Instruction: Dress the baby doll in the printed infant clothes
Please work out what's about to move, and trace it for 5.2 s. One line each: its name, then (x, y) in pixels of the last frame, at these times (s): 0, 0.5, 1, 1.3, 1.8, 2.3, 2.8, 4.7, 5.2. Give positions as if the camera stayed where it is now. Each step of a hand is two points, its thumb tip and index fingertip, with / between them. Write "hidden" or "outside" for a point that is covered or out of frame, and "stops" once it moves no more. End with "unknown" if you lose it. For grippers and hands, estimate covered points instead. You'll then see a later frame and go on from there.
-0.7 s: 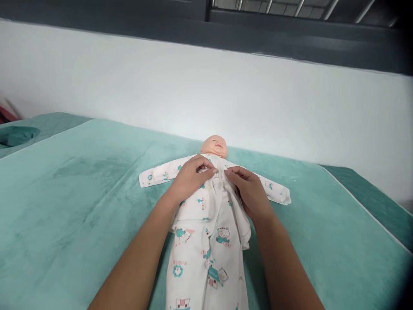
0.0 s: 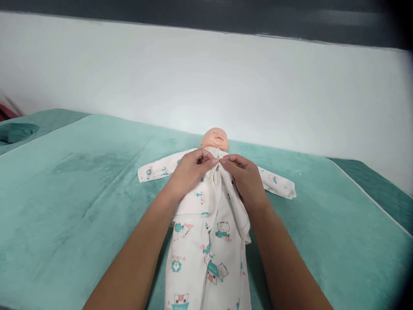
left hand: (219, 160)/(214, 166) (217, 159)/(215, 166) (220, 162)/(216, 159) (218, 163)/(217, 159) (213, 156)/(220, 149) (215, 155)/(220, 149) (211, 153)/(218, 149) (209, 158)/(212, 167) (220, 176)/(228, 174)
right hand: (222, 161)/(222, 163) (222, 164)/(220, 164) (214, 173)/(216, 167) (214, 171)/(216, 166) (237, 157)/(234, 154) (225, 161)/(219, 153) (224, 163)/(220, 153) unknown

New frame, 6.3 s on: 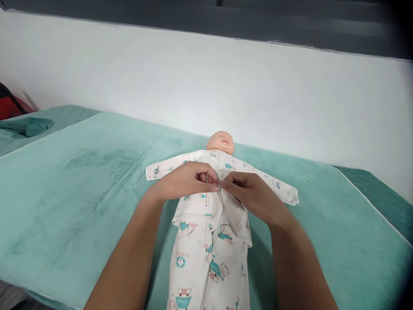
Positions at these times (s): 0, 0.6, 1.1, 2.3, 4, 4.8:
left hand: (220, 186)/(215, 187) (226, 185)/(222, 185) (225, 185)/(221, 184) (225, 183)/(222, 181) (188, 168)/(189, 157) (143, 172)/(145, 157)
right hand: (223, 181)/(238, 196) (226, 179)/(230, 196) (226, 179)/(229, 201) (223, 187)/(226, 186) unknown

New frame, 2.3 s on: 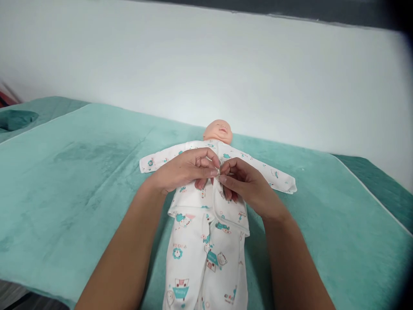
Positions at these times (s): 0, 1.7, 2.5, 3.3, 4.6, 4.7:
white printed baby shirt: (216, 173) (213, 178) (214, 175) (219, 201) stops
white printed baby pants: (207, 261) (207, 261) (207, 261) (207, 261) (210, 252) (210, 251)
left hand: (221, 173)/(218, 171) (183, 160)/(184, 148) (136, 165)/(137, 149) outside/(160, 296) outside outside

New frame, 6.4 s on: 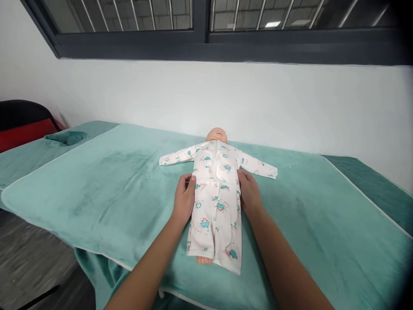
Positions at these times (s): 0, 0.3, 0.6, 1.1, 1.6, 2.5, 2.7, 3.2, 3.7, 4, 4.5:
left hand: (195, 175)/(196, 177) (191, 178)/(190, 184) (186, 182)/(186, 190) (190, 190)/(190, 182) (192, 188)/(193, 184) (185, 194)/(188, 190) (183, 194)/(186, 188) (183, 192)/(187, 188) (183, 192)/(187, 189) stops
right hand: (239, 172)/(237, 172) (239, 181)/(241, 178) (242, 186)/(244, 183) (241, 199)/(240, 194) (218, 187)/(212, 178) (228, 223)/(224, 216) (221, 257)/(217, 246) (198, 260)/(207, 264) (213, 275)/(207, 269) (233, 273)/(234, 264) (243, 264)/(241, 261)

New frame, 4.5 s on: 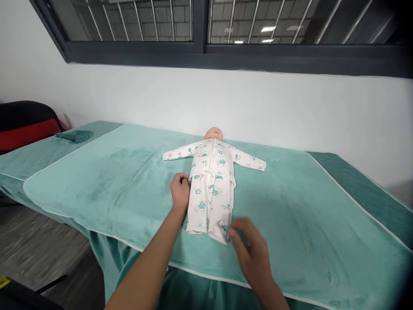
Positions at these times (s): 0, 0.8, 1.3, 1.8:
left hand: (185, 181)/(189, 179) (173, 165)/(170, 153) (167, 162)/(168, 153) (173, 165)/(171, 153)
right hand: (232, 227)/(230, 227) (260, 167)/(264, 160) (268, 169)/(264, 161) (264, 168)/(264, 162)

